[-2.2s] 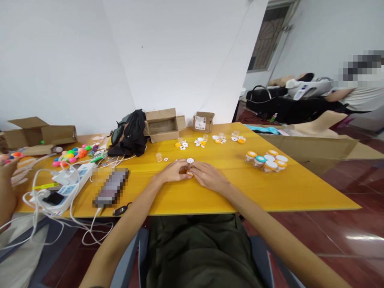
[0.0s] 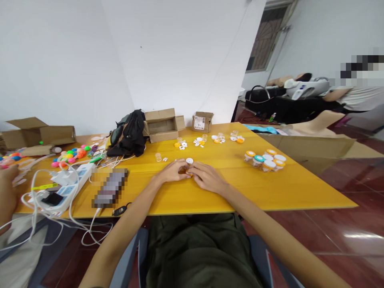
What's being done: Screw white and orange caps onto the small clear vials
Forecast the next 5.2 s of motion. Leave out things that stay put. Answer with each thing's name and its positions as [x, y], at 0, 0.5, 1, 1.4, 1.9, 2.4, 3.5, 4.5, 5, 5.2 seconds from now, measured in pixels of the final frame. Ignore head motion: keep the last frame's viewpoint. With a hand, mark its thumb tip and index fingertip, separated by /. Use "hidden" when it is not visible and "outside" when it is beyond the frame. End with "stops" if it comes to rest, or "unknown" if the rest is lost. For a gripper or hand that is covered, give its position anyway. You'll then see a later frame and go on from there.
left hand: [190, 176]/[189, 174] [190, 176]/[189, 174] [190, 176]/[188, 174] [190, 176]/[189, 173] [189, 176]/[188, 174] [190, 176]/[189, 173] [190, 176]/[189, 173] [190, 175]/[190, 171] [180, 162]/[182, 159] [178, 163]/[180, 160]
right hand: [194, 174]/[186, 176] [194, 174]/[186, 177] [194, 173]/[188, 174] [193, 174]/[187, 176] [193, 174]/[187, 176] [195, 173]/[187, 173] [195, 173]/[187, 173] [196, 170]/[190, 171] [198, 168]/[192, 168] [199, 167]/[193, 166]

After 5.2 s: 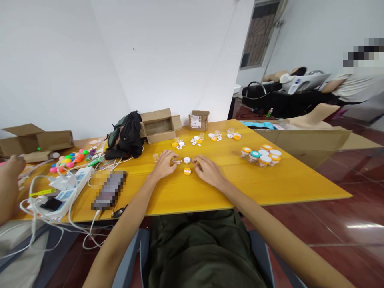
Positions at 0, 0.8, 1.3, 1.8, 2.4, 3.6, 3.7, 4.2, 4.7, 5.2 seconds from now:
white round cap: [187, 160] [188, 160] [192, 159] [191, 162] [190, 163] [189, 168] [189, 168] [189, 167] [188, 167] [187, 165]
left hand: [176, 163]/[178, 160] [187, 175]/[187, 169] [188, 172]/[185, 170] [190, 173]/[184, 171] [189, 174]/[184, 173] [188, 173]/[185, 168] [188, 173]/[185, 168] [188, 173]/[186, 168] [188, 172]/[187, 171] [188, 168]/[187, 168]
right hand: [197, 166]/[191, 165] [189, 161]/[187, 163] [193, 157]/[195, 161] [191, 160]/[194, 165] [190, 162]/[193, 166] [188, 170]/[185, 169] stops

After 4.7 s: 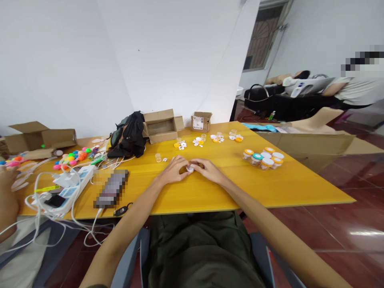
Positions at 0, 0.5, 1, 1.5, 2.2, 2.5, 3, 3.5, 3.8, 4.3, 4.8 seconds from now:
left hand: [190, 173]/[189, 172] [190, 168]/[188, 168] [190, 167]/[189, 167] [190, 168]/[191, 163] [189, 167]/[191, 160] [189, 168]/[191, 161] [189, 168]/[192, 162] [189, 170]/[191, 167] [188, 172]/[193, 166] [160, 155]/[164, 148] [162, 160]/[166, 158]

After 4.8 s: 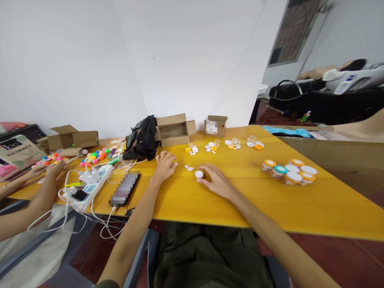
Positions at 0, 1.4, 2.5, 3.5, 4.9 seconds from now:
small white plastic disc: [175, 164] [187, 162] [192, 163] [192, 161] [196, 159]
small white plastic peg: [190, 169] [194, 160] [195, 162] [193, 161] hidden
left hand: [173, 163]/[177, 162] [188, 160]/[193, 162] [194, 162]/[194, 161] [193, 161]/[192, 160] [188, 167]/[190, 164]
right hand: [197, 179]/[196, 172] [192, 156]/[191, 160] [189, 159]/[193, 162] [190, 161]/[188, 160] [197, 158]/[196, 159]

